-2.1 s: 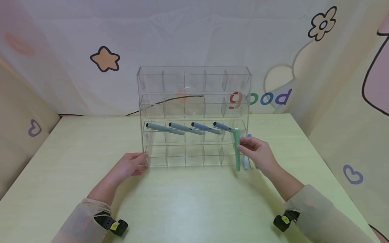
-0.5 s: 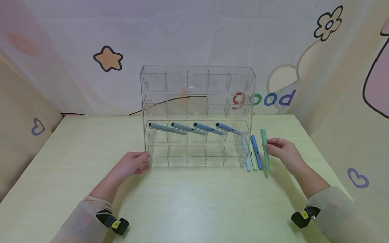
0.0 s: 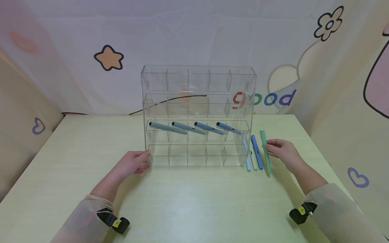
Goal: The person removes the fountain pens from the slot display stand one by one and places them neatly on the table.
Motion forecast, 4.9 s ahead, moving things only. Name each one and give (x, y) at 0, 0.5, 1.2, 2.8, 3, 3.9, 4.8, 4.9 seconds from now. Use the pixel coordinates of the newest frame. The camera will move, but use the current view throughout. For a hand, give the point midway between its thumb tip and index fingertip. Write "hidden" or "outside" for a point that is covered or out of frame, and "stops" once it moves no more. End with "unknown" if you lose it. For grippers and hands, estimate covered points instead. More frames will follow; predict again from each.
right hand: (262, 141) (262, 142) (261, 145) (259, 144) (259, 144) (259, 144) (259, 131) (259, 130)

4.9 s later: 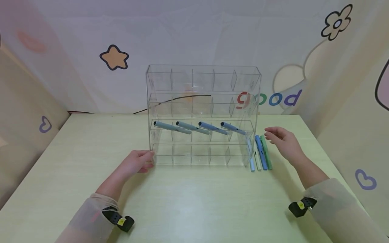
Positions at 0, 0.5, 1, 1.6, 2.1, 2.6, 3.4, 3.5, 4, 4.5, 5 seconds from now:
slate blue fountain pen: (233, 128) (233, 128) (233, 128) (233, 128) (233, 128) (233, 129) (236, 127) (236, 127) (240, 123) (243, 122) (248, 121)
right hand: (263, 130) (259, 125) (246, 126) (232, 127) (229, 127) (228, 128) (231, 126) (232, 126) (236, 122) (239, 120) (243, 118)

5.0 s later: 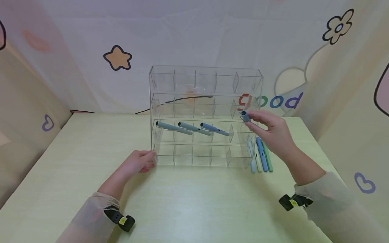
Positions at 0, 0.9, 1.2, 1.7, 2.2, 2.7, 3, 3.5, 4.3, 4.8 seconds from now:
slate blue fountain pen: (249, 122) (258, 125) (262, 128) (269, 133) (274, 137) (282, 146) (281, 150) (279, 156) (275, 156) (274, 155)
right hand: (244, 120) (254, 122) (259, 124) (266, 126) (270, 129) (276, 134) (274, 137) (271, 143) stops

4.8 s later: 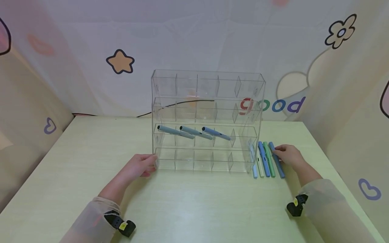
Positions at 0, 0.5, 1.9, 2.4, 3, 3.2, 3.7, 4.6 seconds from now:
right hand: (271, 149) (271, 149) (269, 148) (271, 147) (271, 141) (270, 138) (266, 133) (245, 132)

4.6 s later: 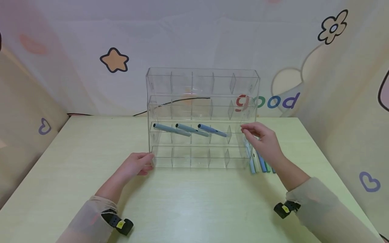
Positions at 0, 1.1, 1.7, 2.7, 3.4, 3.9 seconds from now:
blue fountain pen: (212, 130) (212, 130) (211, 130) (213, 129) (219, 120) (229, 114)
right hand: (241, 128) (217, 126) (213, 126) (212, 128) (219, 121) (229, 114)

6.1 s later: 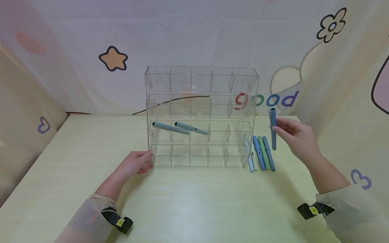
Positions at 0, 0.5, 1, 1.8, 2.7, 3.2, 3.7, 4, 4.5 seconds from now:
blue fountain pen: (274, 129) (275, 136) (276, 141) (277, 144) (279, 149) (278, 151) (278, 156) stops
right hand: (270, 125) (272, 130) (272, 133) (273, 136) (273, 139) (272, 142) (272, 146) stops

